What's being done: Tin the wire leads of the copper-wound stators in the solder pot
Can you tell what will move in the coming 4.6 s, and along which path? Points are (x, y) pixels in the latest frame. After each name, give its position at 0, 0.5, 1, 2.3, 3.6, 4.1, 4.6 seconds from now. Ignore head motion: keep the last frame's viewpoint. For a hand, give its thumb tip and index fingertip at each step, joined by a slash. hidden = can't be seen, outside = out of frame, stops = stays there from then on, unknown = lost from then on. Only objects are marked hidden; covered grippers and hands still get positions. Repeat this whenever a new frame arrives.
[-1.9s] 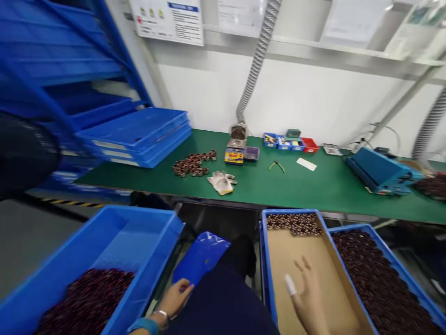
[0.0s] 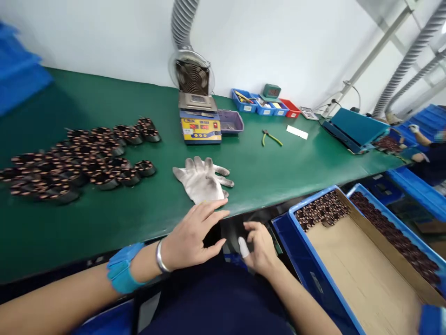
left hand: (219, 235)/(227, 211) (174, 235)/(189, 197) (174, 228)/(184, 199) (181, 228)/(183, 202) (239, 187)/(240, 192) (236, 179)/(235, 182) (243, 168)/(248, 170)

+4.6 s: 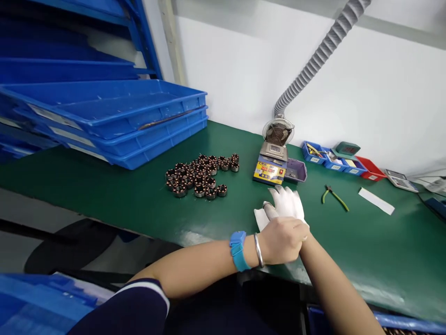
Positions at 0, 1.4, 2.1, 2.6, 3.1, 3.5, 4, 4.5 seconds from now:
copper-wound stator: (222, 191) (222, 191) (222, 191) (221, 190) (221, 189) (221, 189) (254, 208) (254, 209)
left hand: (295, 234)/(299, 239) (249, 211)/(246, 210) (238, 202)/(243, 205) unknown
right hand: (266, 203)/(268, 192) (243, 220)/(247, 218) (230, 219)/(228, 215) (205, 226)/(200, 226) (245, 262)/(234, 256) (282, 240)/(275, 229) (276, 219)/(274, 207) (278, 170)/(278, 161)

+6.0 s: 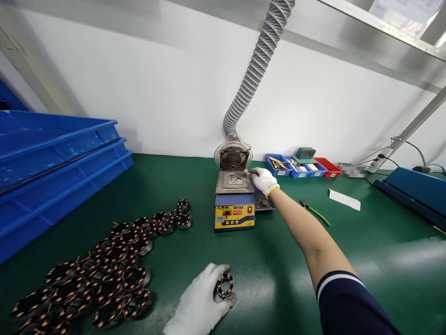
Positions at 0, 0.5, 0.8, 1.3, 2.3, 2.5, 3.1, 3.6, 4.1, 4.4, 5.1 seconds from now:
thin metal scraper: (245, 174) (245, 174) (240, 176) (242, 174) (251, 176) (255, 177) (240, 176) (240, 176) (240, 176) (247, 182) (242, 186)
right hand: (253, 175)/(250, 172) (254, 176)/(250, 173) (251, 178)/(247, 174) (251, 176)/(247, 173) (257, 178)/(251, 174) (259, 179)/(255, 175) (243, 176)/(244, 177) (227, 172)/(229, 170) (244, 169)/(245, 172) (255, 180)/(253, 182) (248, 190)/(245, 187)

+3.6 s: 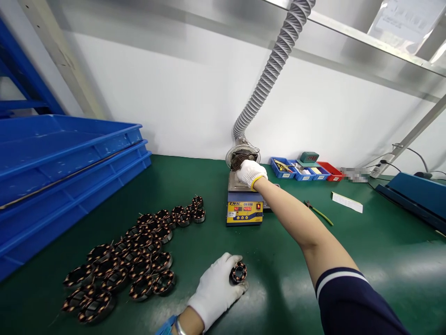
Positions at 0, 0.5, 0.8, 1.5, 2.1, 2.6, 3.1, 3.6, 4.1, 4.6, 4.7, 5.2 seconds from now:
copper-wound stator: (238, 273) (238, 273) (238, 274) (238, 273) (237, 274) (238, 275) (229, 261) (228, 260) (234, 259) (240, 252) stops
thin metal scraper: (250, 176) (250, 176) (257, 182) (252, 185) (269, 189) (280, 194) (244, 196) stops
left hand: (241, 284)/(241, 261) (241, 283)/(242, 261) (241, 286)/(242, 261) (241, 285)/(242, 261) (239, 285)/(242, 261) (241, 285)/(240, 267) (238, 266)/(230, 253) (240, 265)/(230, 251) (235, 265)/(231, 245) (223, 251)/(226, 257) (234, 258)/(231, 268) (240, 267)/(237, 279)
right hand: (240, 172)/(241, 170) (255, 169)/(255, 172) (264, 180)/(262, 182) (257, 188)/(254, 186) (276, 191)/(272, 188) (281, 202)/(279, 194) (242, 247)/(243, 223) (246, 250)/(242, 246) (239, 265)/(239, 246) (242, 257)/(244, 240) stops

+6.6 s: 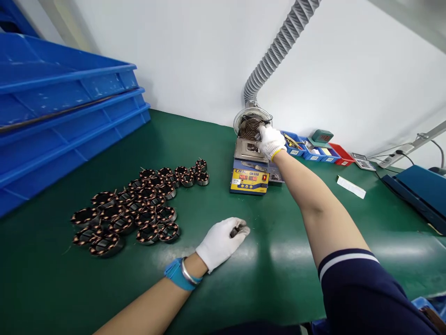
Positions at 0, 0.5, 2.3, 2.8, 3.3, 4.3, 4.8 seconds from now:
copper-wound stator: (263, 130) (264, 130) (222, 199) (248, 175) (265, 139) (267, 139) (284, 178)
copper-wound stator: (166, 215) (166, 215) (166, 215) (166, 215) (166, 215) (166, 215) (191, 212)
left hand: (246, 230)/(246, 226) (244, 229)/(244, 218) (229, 213)/(218, 193) (234, 214)/(224, 194) (237, 220)/(233, 203) (232, 222)/(226, 206) (224, 215)/(214, 198)

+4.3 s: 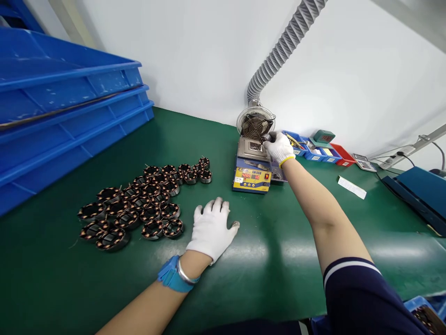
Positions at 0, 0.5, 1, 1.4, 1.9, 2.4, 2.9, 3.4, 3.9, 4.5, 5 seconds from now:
copper-wound stator: (270, 138) (286, 177) (300, 213) stops
copper-wound stator: (171, 211) (195, 209) (217, 206) (231, 205) (229, 211) (235, 215) (239, 210) (240, 210) (242, 208) (274, 143) (262, 128)
left hand: (234, 220)/(229, 203) (227, 212)/(217, 196) (236, 217)/(229, 197) (238, 216)/(218, 188) (236, 217)/(225, 199) (242, 221)/(238, 198) (238, 220)/(236, 225) (236, 212)/(230, 223) (237, 218)/(231, 229) (247, 220)/(245, 222) (247, 223)/(247, 222)

